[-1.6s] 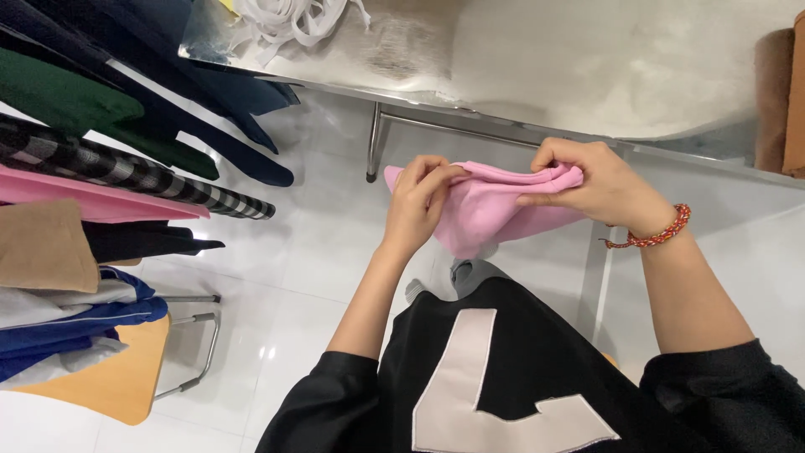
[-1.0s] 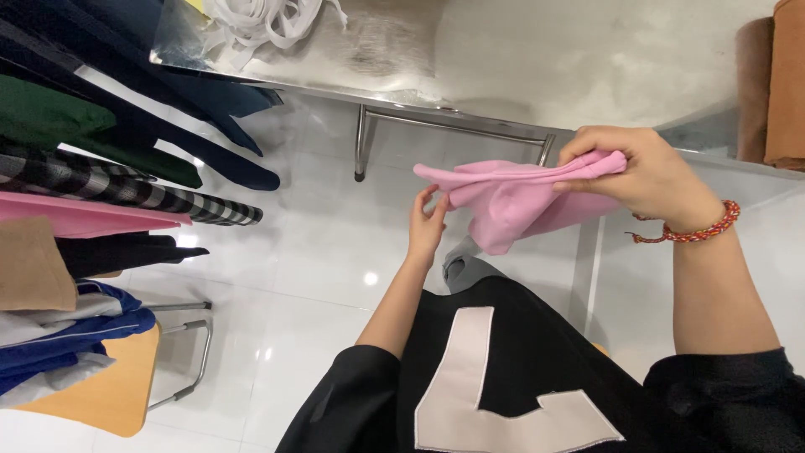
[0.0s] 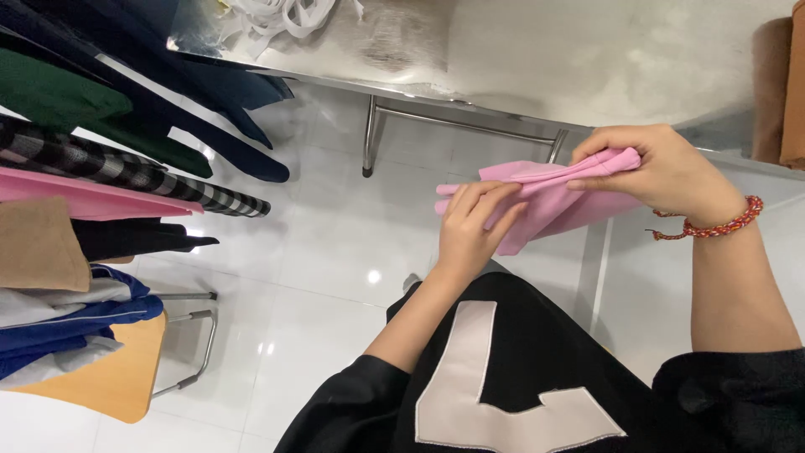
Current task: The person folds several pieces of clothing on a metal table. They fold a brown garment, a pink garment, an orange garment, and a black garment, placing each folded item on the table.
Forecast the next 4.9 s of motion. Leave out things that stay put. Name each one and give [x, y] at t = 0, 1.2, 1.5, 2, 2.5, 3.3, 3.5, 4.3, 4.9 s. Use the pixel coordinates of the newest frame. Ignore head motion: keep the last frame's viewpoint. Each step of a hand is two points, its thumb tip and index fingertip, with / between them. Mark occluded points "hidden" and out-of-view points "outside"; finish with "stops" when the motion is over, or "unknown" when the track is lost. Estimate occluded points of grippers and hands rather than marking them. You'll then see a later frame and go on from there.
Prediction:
pink T-shirt: [541, 198] [538, 201] [528, 191] [557, 164] [712, 72] outside outside [628, 11] [622, 7]
left hand: [518, 200]/[517, 187] [452, 214]/[454, 205] [431, 196]/[424, 200] [448, 172]/[458, 169] [548, 65]/outside outside outside [491, 14]/[479, 19] [485, 16]/[485, 16]
right hand: [573, 191]/[573, 173] [578, 178]/[578, 166] [604, 170]/[612, 175] [653, 139]/[661, 131] outside outside outside [524, 41]/[544, 8] outside

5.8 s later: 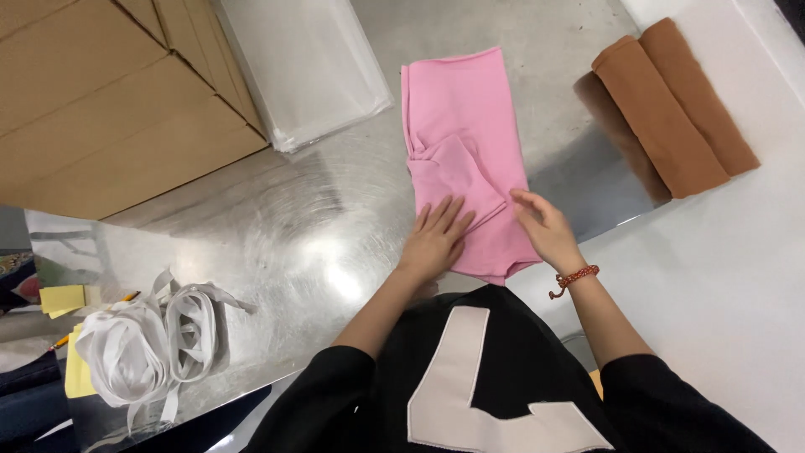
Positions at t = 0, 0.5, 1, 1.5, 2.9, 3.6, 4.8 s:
pink T-shirt: [468, 164] [468, 167] [467, 161] [468, 161] [461, 151] [460, 146] [470, 182]
left hand: [462, 242]/[474, 211] [437, 227]/[437, 218] [437, 160]/[429, 154] [427, 148]/[429, 144] [425, 222]/[423, 217] [416, 191]/[420, 188] [431, 204]/[424, 207]
right hand: [515, 208]/[511, 190] [528, 229]/[507, 212] [417, 271]/[408, 244] [419, 272]/[407, 246] [528, 225]/[525, 217] [457, 231]/[453, 206] [477, 252]/[480, 224]

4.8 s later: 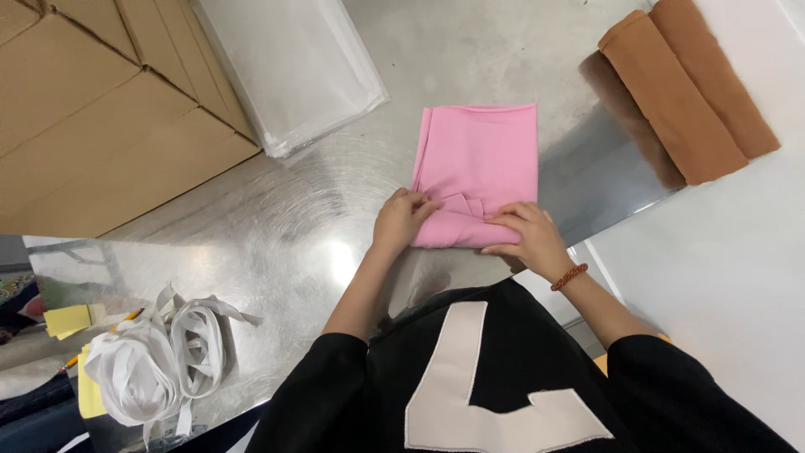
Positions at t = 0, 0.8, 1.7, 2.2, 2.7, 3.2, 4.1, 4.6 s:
pink T-shirt: [475, 180] [477, 169] [478, 174] [478, 166] [473, 156] [476, 147] [636, 121] [635, 115]
left hand: [435, 205]/[428, 208] [434, 183]/[422, 194] [439, 177]/[427, 172] [422, 160]/[421, 164] [430, 151]/[417, 162] [426, 128]/[413, 151] [423, 183]/[421, 185] [428, 186]/[425, 188]
right hand: [485, 252]/[487, 223] [470, 225]/[467, 190] [470, 185]/[468, 174] [456, 199]/[463, 164] [460, 157]/[464, 142] [456, 167]/[457, 130] [616, 144]/[631, 104] [601, 136]/[627, 95]

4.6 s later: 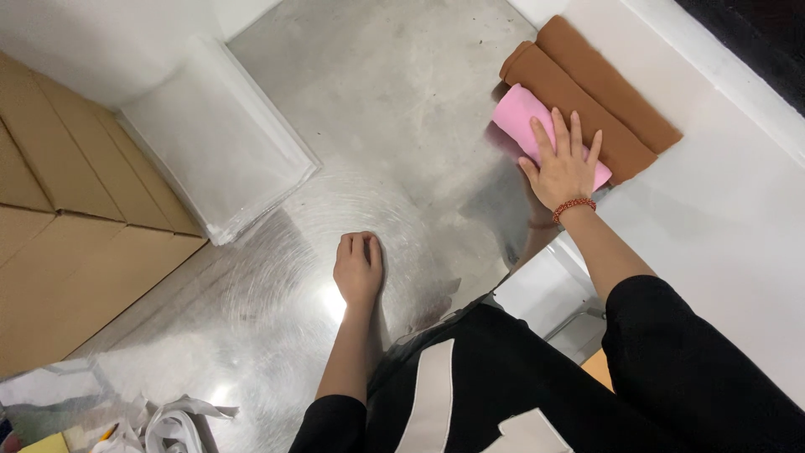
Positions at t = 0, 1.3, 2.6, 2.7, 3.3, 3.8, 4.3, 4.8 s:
left hand: [373, 239]/[371, 240] outside outside outside outside outside outside outside
right hand: [521, 159]/[532, 119] outside outside outside unknown

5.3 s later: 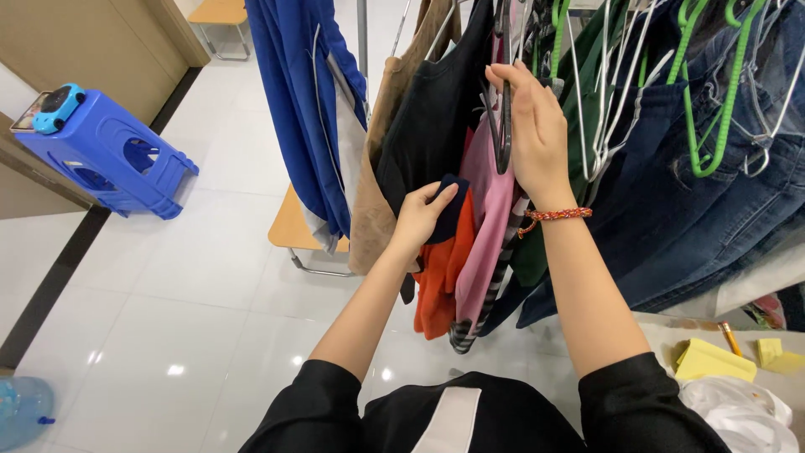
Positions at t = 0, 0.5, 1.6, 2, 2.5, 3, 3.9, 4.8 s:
orange polo shirt with navy collar: [445, 245] [437, 290] outside outside outside outside outside outside
left hand: [456, 186]/[447, 205] [426, 245]/[439, 239] outside outside outside outside outside outside
right hand: [525, 87]/[490, 70] [470, 264]/[483, 255] outside outside outside outside outside outside

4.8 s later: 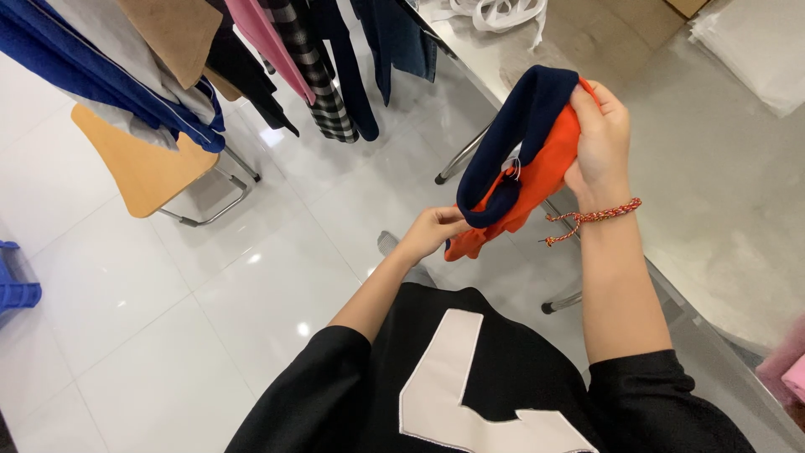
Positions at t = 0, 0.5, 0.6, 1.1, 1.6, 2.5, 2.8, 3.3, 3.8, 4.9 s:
orange polo shirt with navy collar: [522, 166] [522, 167] [525, 170] [515, 189] [537, 195] [526, 208] [525, 213] [520, 209] [500, 208] [461, 210]
left hand: [474, 221]/[481, 223] [486, 234]/[494, 224] [471, 223]/[470, 223] [407, 182]/[400, 185] [462, 244]/[448, 240] [464, 242]/[447, 235] [466, 238]/[462, 228] [456, 221]/[450, 215] [430, 211]/[418, 204] [431, 163]/[431, 153]
right hand: [572, 86]/[565, 92] [564, 92]/[556, 97] [574, 92]/[569, 100] [584, 134]/[576, 142] [595, 125]/[590, 124] [566, 145]/[557, 149] [570, 153]/[564, 156] [569, 155]/[563, 155] [556, 155]/[549, 153] [525, 202]/[522, 210]

